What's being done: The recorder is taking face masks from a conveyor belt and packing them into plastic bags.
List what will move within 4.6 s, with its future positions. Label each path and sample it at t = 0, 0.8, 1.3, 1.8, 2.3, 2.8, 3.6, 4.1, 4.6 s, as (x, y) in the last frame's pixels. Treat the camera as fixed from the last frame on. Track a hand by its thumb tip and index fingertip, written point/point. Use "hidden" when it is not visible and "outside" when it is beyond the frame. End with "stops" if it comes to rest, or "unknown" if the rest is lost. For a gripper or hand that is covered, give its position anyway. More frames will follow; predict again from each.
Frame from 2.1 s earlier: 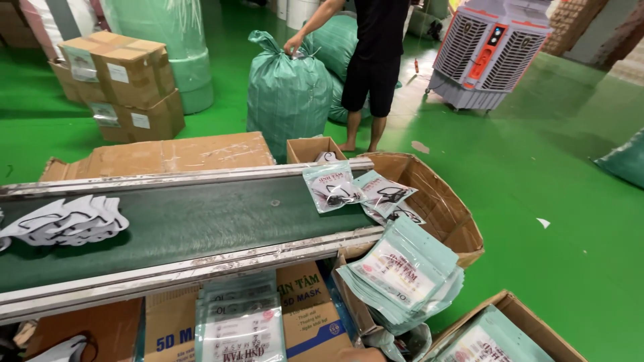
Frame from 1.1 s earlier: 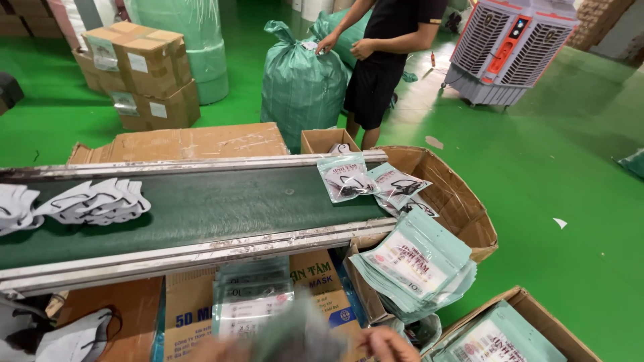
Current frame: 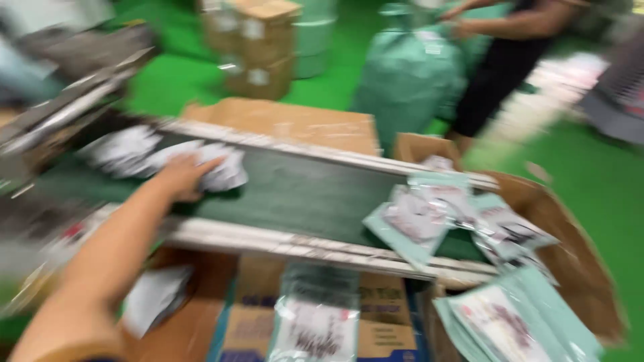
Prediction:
teal plastic mask bag: (314, 327) (314, 327) (314, 327) (314, 327) (314, 327) (314, 327) outside (310, 328) outside
stack of grey face masks: (206, 166) (255, 220) outside outside outside outside outside outside hidden
left hand: (196, 199)/(224, 160) (254, 226)/(236, 181) outside/(154, 311) outside/(187, 342) outside outside outside (255, 361)/(264, 352) outside

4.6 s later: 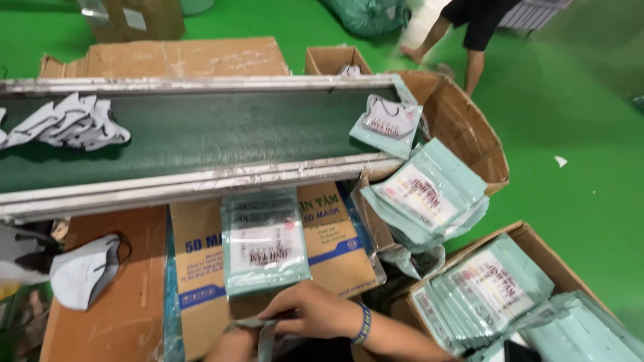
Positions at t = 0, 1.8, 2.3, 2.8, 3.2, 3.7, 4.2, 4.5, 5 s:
teal plastic mask bag: (264, 339) (378, 113) stops
teal plastic mask bag: (266, 251) (266, 251) (266, 251) (266, 251) (266, 251) (266, 251) (266, 251) (258, 233) (269, 239)
stack of grey face masks: (72, 124) (65, 114) (115, 102) (149, 270) (155, 314) (166, 300) (271, 330) (282, 326) (220, 269)
left hand: (257, 340)/(259, 318) (116, 156)/(76, 101) (125, 116)/(123, 109) (156, 295)/(98, 225) (176, 326)/(146, 283) (190, 325)/(180, 295) (270, 332)/(281, 300) (272, 319)/(276, 306) (232, 263)/(235, 249)

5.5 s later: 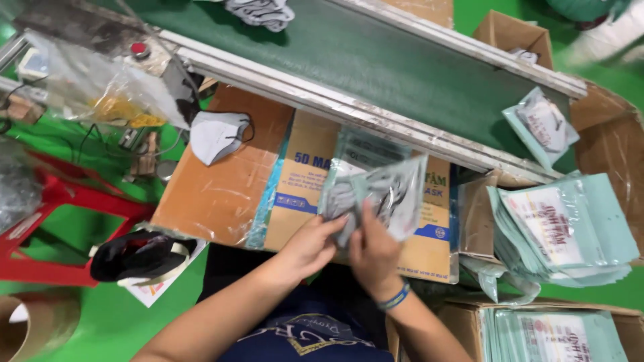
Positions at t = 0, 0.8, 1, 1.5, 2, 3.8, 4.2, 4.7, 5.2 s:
teal plastic mask bag: (382, 199) (355, 285) (337, 277) (331, 265) (364, 280) (484, 112) stops
stack of grey face masks: (364, 199) (360, 287) (350, 281) hidden hidden hidden hidden hidden hidden
stack of grey face masks: (262, 12) (262, 12) (262, 12) (262, 12) (262, 12) outside (349, 108) (256, 201) (258, 216)
left hand: (345, 218)/(353, 206) (331, 298)/(340, 292) (313, 295)/(323, 282) (325, 272)/(330, 258) (335, 267)/(340, 255) (277, 12)/(279, 6) (326, 136)/(313, 83) (256, 218)/(258, 174) (262, 215)/(263, 186)
right hand: (355, 231)/(362, 202) (379, 271)/(390, 263) (421, 254)/(420, 240) (346, 276)/(336, 255) (367, 270)/(364, 261) (400, 184)/(403, 180) (329, 157)/(337, 138) (275, 225)/(274, 187) (276, 230)/(282, 186)

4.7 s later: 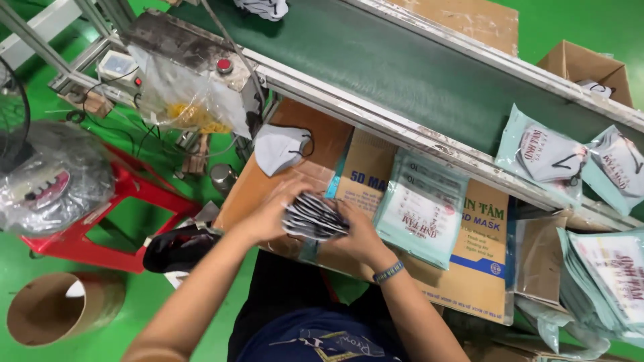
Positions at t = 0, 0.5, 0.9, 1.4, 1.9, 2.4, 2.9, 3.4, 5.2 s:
teal plastic mask bag: (421, 215) (421, 215) (421, 215) (421, 215) (418, 212) (433, 252) (425, 239) (410, 292) (489, 121)
stack of grey face masks: (315, 216) (314, 231) (340, 244) (394, 301) (395, 304) (384, 249) (406, 237) (413, 303) hidden
stack of grey face masks: (264, 8) (264, 8) (264, 8) (264, 8) (264, 8) (264, 8) (264, 8) hidden (324, 32)
left hand: (307, 232)/(314, 190) (312, 229)/(316, 202) (313, 273)/(322, 232) (361, 288)/(368, 275) (361, 299)/(375, 284) (366, 248)/(376, 236) (382, 248)/(394, 239) (390, 280)/(385, 271) (330, 45)/(342, 28)
right hand: (325, 241)/(327, 205) (324, 246)/(334, 203) (336, 270)/(339, 238) (410, 252)/(413, 247) (409, 241)/(409, 233) (426, 243)/(414, 233) (385, 257)/(394, 229) (413, 286)/(411, 270) (456, 225)/(461, 218)

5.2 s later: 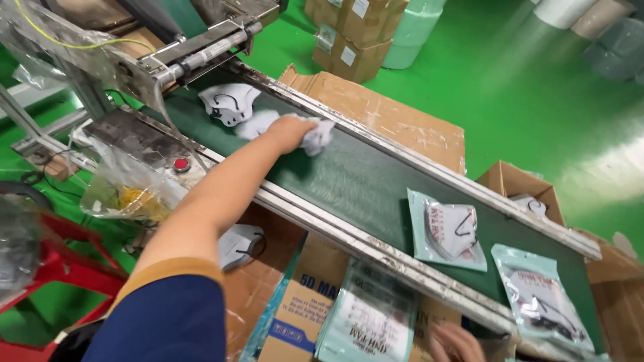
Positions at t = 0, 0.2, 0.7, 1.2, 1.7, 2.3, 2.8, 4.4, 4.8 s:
teal plastic mask bag: (368, 322) (368, 322) (368, 322) (368, 322) (368, 322) (368, 322) (368, 322) outside outside
stack of grey face masks: (297, 131) (333, 162) (276, 315) (242, 330) (246, 345) outside outside outside outside
left hand: (306, 138)/(318, 125) (324, 174)/(331, 129) (255, 348)/(283, 253) (238, 334)/(247, 292) (250, 345)/(257, 297) outside/(245, 358) outside outside outside
right hand: (420, 331)/(425, 323) (343, 300)/(370, 264) (293, 326)/(303, 291) (253, 352)/(267, 297) (258, 349)/(265, 310) outside outside/(373, 352) outside outside

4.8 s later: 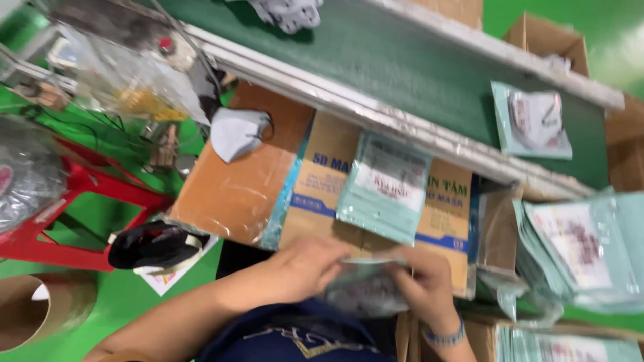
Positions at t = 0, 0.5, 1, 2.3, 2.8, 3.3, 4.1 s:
teal plastic mask bag: (364, 287) (450, 94) stops
stack of grey face masks: (287, 13) (287, 13) outside (273, 232) (285, 238) (278, 290) (250, 329)
single grey face mask: hidden hidden hidden hidden hidden (256, 220) (233, 237)
left hand: (342, 264)/(345, 254) (360, 57)/(367, 9) (292, 27)/(300, 13) (269, 227)/(273, 201) (275, 232)/(273, 228) (247, 226)/(243, 225) (202, 211)/(224, 205)
right hand: (385, 268)/(378, 260) (493, 241)/(495, 231) (415, 218)/(413, 211) (286, 248)/(286, 204) (290, 264)/(291, 241) (294, 279)/(289, 249) (280, 304)/(267, 290)

